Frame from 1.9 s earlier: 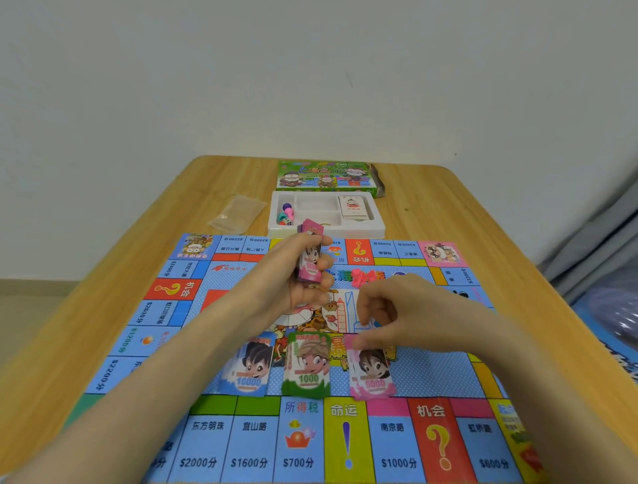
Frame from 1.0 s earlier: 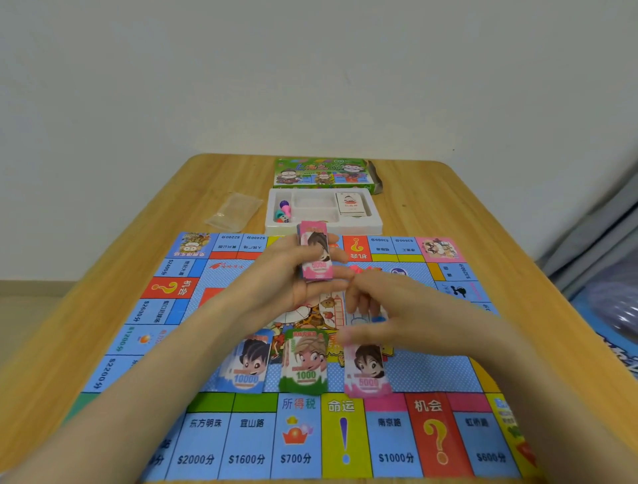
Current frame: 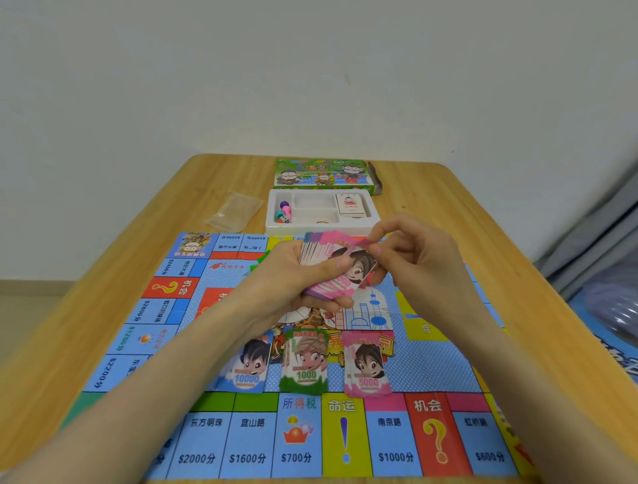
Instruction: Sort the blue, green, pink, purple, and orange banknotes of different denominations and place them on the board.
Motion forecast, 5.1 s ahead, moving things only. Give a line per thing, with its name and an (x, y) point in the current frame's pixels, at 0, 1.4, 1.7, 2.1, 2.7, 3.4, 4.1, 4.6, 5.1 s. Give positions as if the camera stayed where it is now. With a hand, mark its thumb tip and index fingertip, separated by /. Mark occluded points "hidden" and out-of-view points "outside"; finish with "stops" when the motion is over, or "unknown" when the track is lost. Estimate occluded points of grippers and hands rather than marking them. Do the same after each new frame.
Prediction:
stack of pink and purple banknotes: (331, 264) (311, 249) (311, 250) (317, 254) (323, 267) (313, 258) (314, 257) (317, 253) (337, 274)
pink 5000 banknote: (353, 267) (366, 365) (365, 365) (365, 365) (365, 365) hidden hidden hidden hidden
pink 5000 banknote: hidden (321, 251) (321, 250) (327, 256) (349, 269) (366, 364) stops
pink 5000 banknote: hidden hidden hidden hidden hidden (315, 257) (316, 256) (319, 252) (351, 274)
left hand: (354, 264)/(355, 265) (334, 241)/(339, 243) (336, 241)/(341, 244) (345, 251)/(344, 251) (347, 239)/(361, 261) (317, 210)/(343, 243) (315, 209)/(341, 240) (326, 241)/(337, 247) (358, 279)/(368, 263)
right hand: (366, 245)/(367, 245) (341, 341)/(353, 319) (348, 398)/(341, 333) (328, 317)/(355, 308) (359, 253)/(357, 253) (346, 335)/(351, 334) (352, 415)/(322, 333) (332, 376)/(335, 319) (345, 264)/(368, 244)

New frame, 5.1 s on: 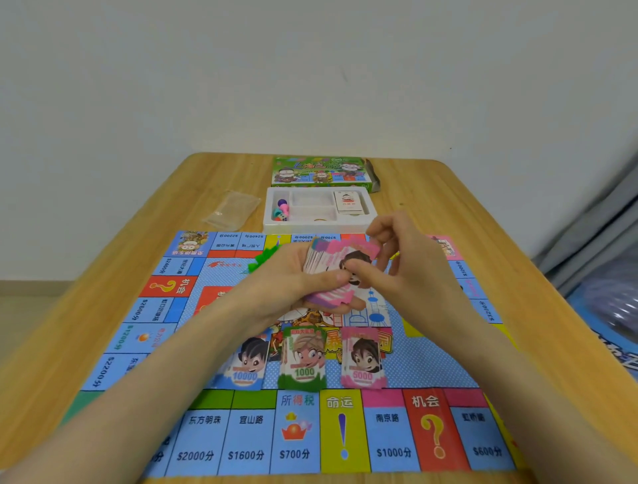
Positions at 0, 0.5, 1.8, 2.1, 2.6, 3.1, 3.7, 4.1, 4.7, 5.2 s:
stack of pink and purple banknotes: (334, 271) (329, 270) (313, 251) (314, 252) (322, 263) (326, 269) (308, 248) (308, 249) (309, 249) (319, 260)
pink 5000 banknote: (348, 271) (361, 262) (364, 358) (364, 358) (364, 358) (364, 358) (364, 358) hidden hidden hidden
pink 5000 banknote: hidden hidden (326, 252) (327, 252) (337, 265) (350, 271) (375, 277) (365, 354) (367, 362) (367, 362)
pink 5000 banknote: hidden hidden hidden hidden hidden hidden (318, 249) (318, 250) (319, 249) (333, 261)
left hand: (355, 276)/(365, 260) (354, 270)/(360, 262) (334, 246)/(333, 243) (336, 245)/(335, 243) (347, 264)/(346, 254) (356, 272)/(358, 254) (326, 233)/(334, 239) (327, 233)/(333, 237) (326, 234)/(334, 240) (343, 250)/(342, 249)
right hand: (342, 261)/(365, 240) (369, 245)/(368, 238) (349, 395)/(331, 323) (357, 387)/(333, 328) (343, 261)/(355, 263) (358, 251)/(358, 249) (372, 251)/(361, 252) (344, 327)/(350, 328) (356, 393)/(333, 332) (347, 266)/(353, 276)

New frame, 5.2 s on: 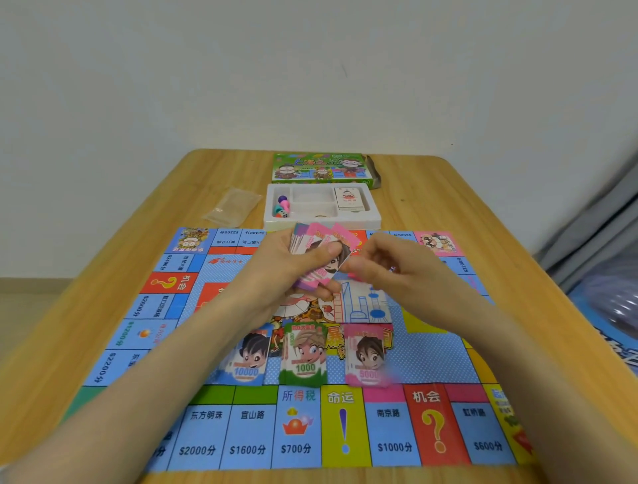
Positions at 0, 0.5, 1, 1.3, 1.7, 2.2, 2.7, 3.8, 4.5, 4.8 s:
stack of pink and purple banknotes: (320, 255) (325, 267) (310, 255) (311, 256) (311, 258) (310, 256) (316, 244) (331, 260) (311, 243) (312, 243)
pink 5000 banknote: (334, 256) (348, 267) (375, 317) (368, 350) (368, 353) (368, 353) (368, 353) (368, 353) hidden hidden
pink 5000 banknote: hidden hidden (312, 254) (313, 255) (313, 257) (312, 255) (318, 242) (359, 260) (370, 347) (372, 351)
left hand: (344, 246)/(342, 245) (360, 265)/(361, 260) (320, 208)/(339, 239) (321, 210)/(343, 243) (322, 210)/(345, 244) (320, 208)/(342, 243) (326, 247)/(339, 241) (353, 269)/(360, 258) (331, 242)/(333, 235) (331, 243)/(334, 235)
right hand: (348, 262)/(353, 272) (351, 248)/(355, 252) (355, 289)/(361, 305) (348, 325)/(352, 323) (344, 353)/(343, 310) (353, 376)/(331, 318) (353, 242)/(372, 271) (369, 236)/(372, 231) (345, 310)/(355, 316) (347, 315)/(357, 323)

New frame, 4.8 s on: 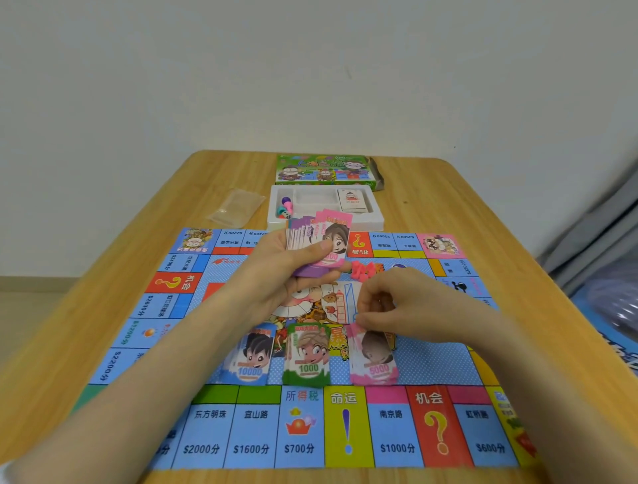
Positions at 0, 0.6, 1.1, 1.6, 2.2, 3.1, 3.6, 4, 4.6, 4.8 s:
stack of pink and purple banknotes: (316, 245) (318, 244) (322, 249) (333, 265) (329, 255) (320, 248) (320, 248) (321, 249) (333, 267) (332, 267)
pink 5000 banknote: (333, 240) (336, 241) (339, 247) (357, 270) (384, 249) (371, 357) stops
pink 5000 banknote: hidden hidden hidden hidden (345, 256) (338, 249) (337, 248) (339, 250) (358, 273) (365, 271)
left hand: (335, 245)/(338, 236) (338, 246)/(340, 239) (340, 251)/(342, 244) (359, 281)/(358, 263) (350, 263)/(344, 256) (341, 254)/(338, 244) (342, 255)/(340, 244) (344, 256)/(340, 248) (361, 278)/(364, 261) (361, 274)/(362, 259)
right hand: (350, 317)/(360, 324) (362, 392)/(331, 323) (335, 311)/(357, 297) (359, 256)/(372, 250) (393, 220)/(392, 224) (344, 344)/(344, 313) (357, 394)/(321, 319) (333, 334)/(343, 304) (358, 256)/(357, 251) (363, 252)/(352, 244)

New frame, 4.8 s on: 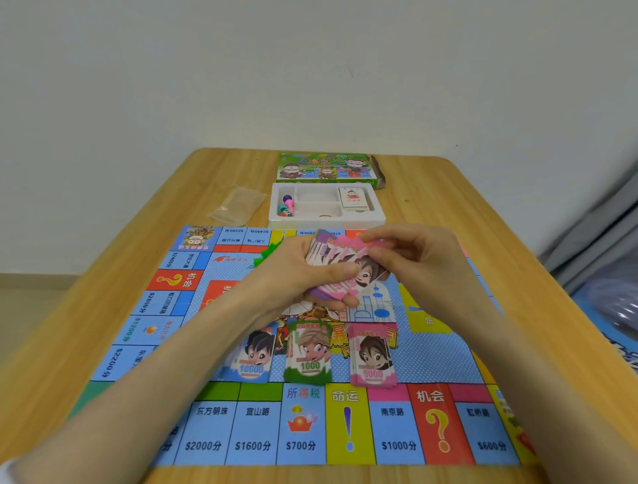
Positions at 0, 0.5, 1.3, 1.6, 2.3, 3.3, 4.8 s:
stack of pink and purple banknotes: (334, 264) (318, 249) (319, 249) (319, 249) (325, 256) (312, 247) (314, 241)
pink 5000 banknote: (367, 268) (385, 275) (373, 359) (373, 359) (373, 359) (373, 359) hidden
pink 5000 banknote: hidden (328, 249) (329, 249) (330, 250) (341, 258) (371, 336) (373, 353)
left hand: (362, 272)/(363, 257) (336, 238)/(343, 238) (337, 240)/(342, 238) (339, 241)/(342, 239) (354, 256)/(348, 245) (316, 202)/(335, 238) (324, 240)/(339, 227)
right hand: (365, 250)/(354, 242) (375, 246)/(366, 254) (341, 357)/(332, 311) (360, 391)/(320, 316) (356, 247)/(356, 254) (354, 306)/(360, 312) (338, 293)/(355, 292)

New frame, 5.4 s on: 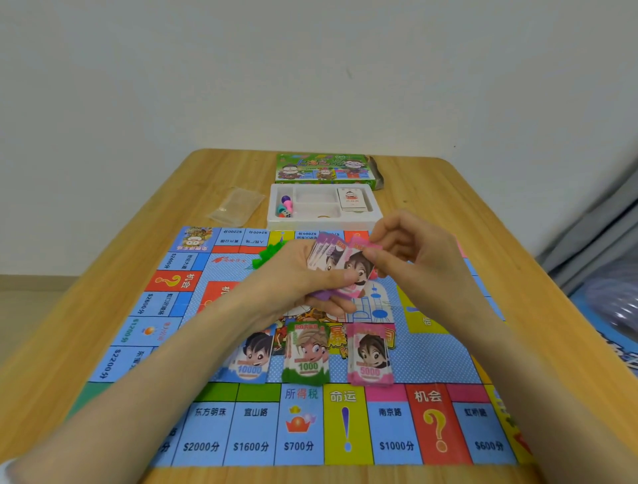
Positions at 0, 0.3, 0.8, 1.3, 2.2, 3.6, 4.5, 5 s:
stack of pink and purple banknotes: (331, 264) (332, 267) (325, 252) (318, 245) (319, 246) (322, 247) (323, 260) (321, 254)
pink 5000 banknote: (355, 267) (355, 272) (387, 246) (375, 352) stops
purple 500 banknote: hidden hidden (338, 251) (331, 245) (332, 246) (334, 246) (382, 254) (433, 351)
left hand: (361, 277)/(360, 270) (357, 259)/(366, 265) (342, 244)/(349, 247) (333, 236)/(342, 237) (335, 237)/(344, 237) (335, 238)/(346, 236) (347, 259)/(351, 262) (344, 239)/(353, 246)
right hand: (360, 250)/(368, 241) (364, 248)/(370, 246) (391, 223)/(390, 218) (353, 323)/(363, 321) (352, 317)/(366, 309) (350, 383)/(335, 328) (389, 237)/(378, 240) (414, 326)/(418, 327)

